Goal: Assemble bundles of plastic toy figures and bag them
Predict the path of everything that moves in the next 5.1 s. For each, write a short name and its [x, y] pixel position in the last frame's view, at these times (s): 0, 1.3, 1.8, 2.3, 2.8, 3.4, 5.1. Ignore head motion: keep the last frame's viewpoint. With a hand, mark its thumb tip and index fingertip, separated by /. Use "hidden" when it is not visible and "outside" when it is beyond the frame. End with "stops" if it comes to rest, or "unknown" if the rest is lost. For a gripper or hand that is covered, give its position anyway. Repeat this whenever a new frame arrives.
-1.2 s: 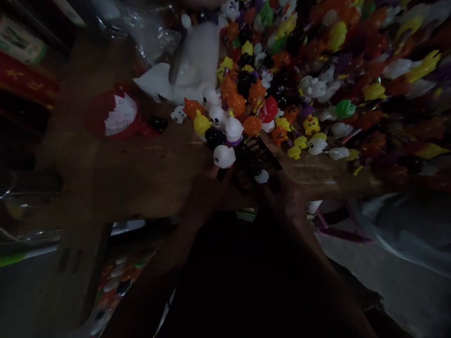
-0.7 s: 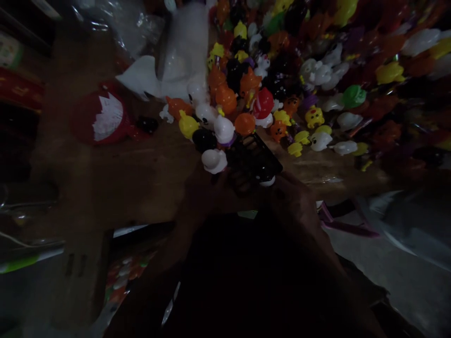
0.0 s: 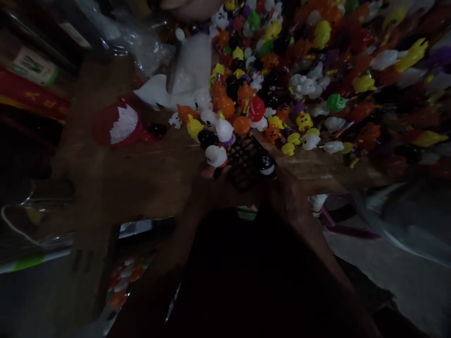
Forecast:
black grid rack with toy figures: [238, 153] [238, 142] [241, 148] [245, 154] [235, 160] [219, 152] [225, 153]
black toy figure with white collar: [266, 164] [245, 146] [248, 149] [228, 172] stops
left hand: [227, 167]/[224, 162] [229, 165]/[231, 154] [229, 166]/[236, 169] [225, 171]/[225, 169] [217, 182]/[221, 176] [171, 170]/[179, 162] [214, 163]/[204, 126]
right hand: [270, 178]/[262, 170] [242, 158]/[243, 157] [243, 165]/[241, 158] [313, 146]/[313, 133] [291, 136]/[288, 122] [305, 137]/[311, 114] [327, 115]/[320, 120]

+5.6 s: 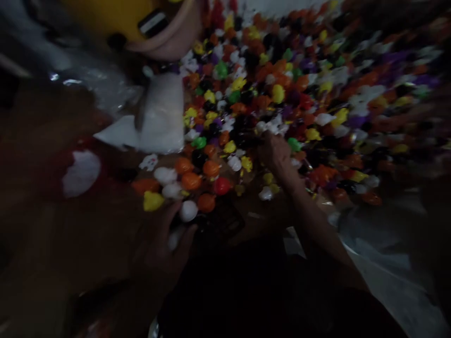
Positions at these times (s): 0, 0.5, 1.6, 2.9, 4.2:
black grid rack with toy figures: [199, 202] [196, 204] [189, 206] hidden [188, 203]
yellow toy figure with purple collar: [256, 161] [195, 180] hidden hidden hidden
left hand: [192, 221]/[184, 198] [191, 230]/[179, 211] [188, 228]/[183, 219] unknown
right hand: [263, 145]/[262, 140] [214, 161]/[203, 154] [156, 203]/[160, 200] [166, 205]/[170, 206] [165, 197]/[158, 197]

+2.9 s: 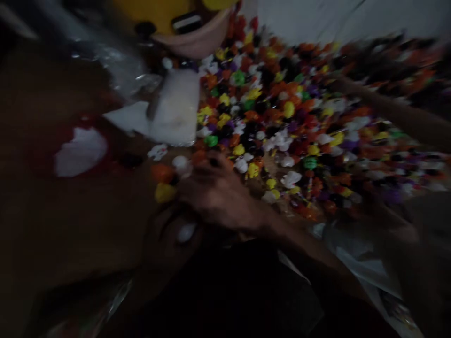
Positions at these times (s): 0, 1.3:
right hand: [186, 195]/[185, 198] [187, 187]/[181, 186]

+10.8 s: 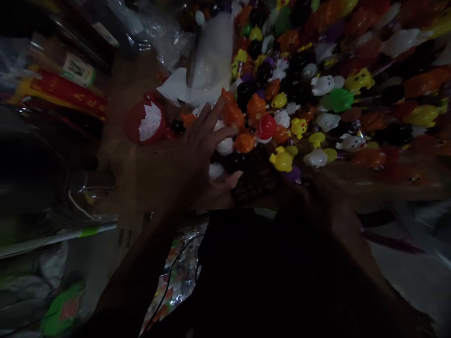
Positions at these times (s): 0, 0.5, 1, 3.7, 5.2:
black grid rack with toy figures: [243, 160] [243, 160] [243, 160] [229, 148] [246, 153]
yellow toy figure with purple collar: [283, 161] [294, 162] [289, 157] hidden hidden
left hand: [238, 174]/[235, 135] [240, 183]/[231, 150] [238, 184]/[224, 156] [236, 193]/[224, 181] [250, 169]/[246, 157]
right hand: [293, 183]/[291, 178] [284, 181]/[277, 178] [269, 178]/[264, 171] [212, 172]/[221, 172] [352, 123]/[352, 126]

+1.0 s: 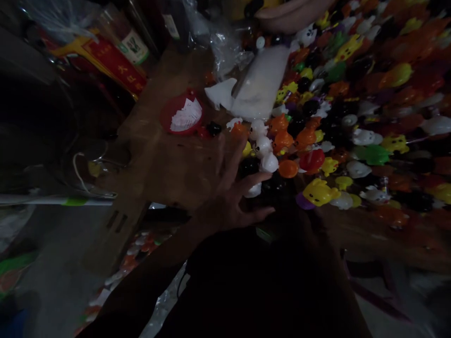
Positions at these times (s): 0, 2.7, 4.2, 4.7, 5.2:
black grid rack with toy figures: [276, 175] [260, 166] [279, 177] stops
green toy figure with orange collar: [375, 155] [375, 155] [375, 155] [310, 183] [327, 184]
left hand: [273, 207]/[269, 177] [257, 212]/[250, 197] [284, 196]/[286, 184] [278, 197]/[280, 186] [279, 201]/[277, 182]
right hand: [293, 207]/[287, 199] [245, 186]/[252, 189] [377, 180]/[375, 182] [295, 204]/[291, 196] [291, 191]/[288, 192]

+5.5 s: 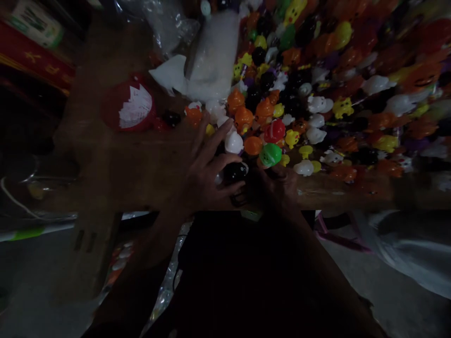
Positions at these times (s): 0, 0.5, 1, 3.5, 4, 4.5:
black grid rack with toy figures: [245, 158] [245, 158] [245, 157] [242, 148] [242, 152] [240, 147]
green toy figure with orange collar: [271, 155] [282, 155] [276, 166] hidden hidden hidden
left hand: [248, 180]/[238, 164] [247, 181]/[243, 163] [240, 175]/[242, 156] [248, 183]/[256, 171] [248, 180]/[250, 176] [252, 182]/[254, 171]

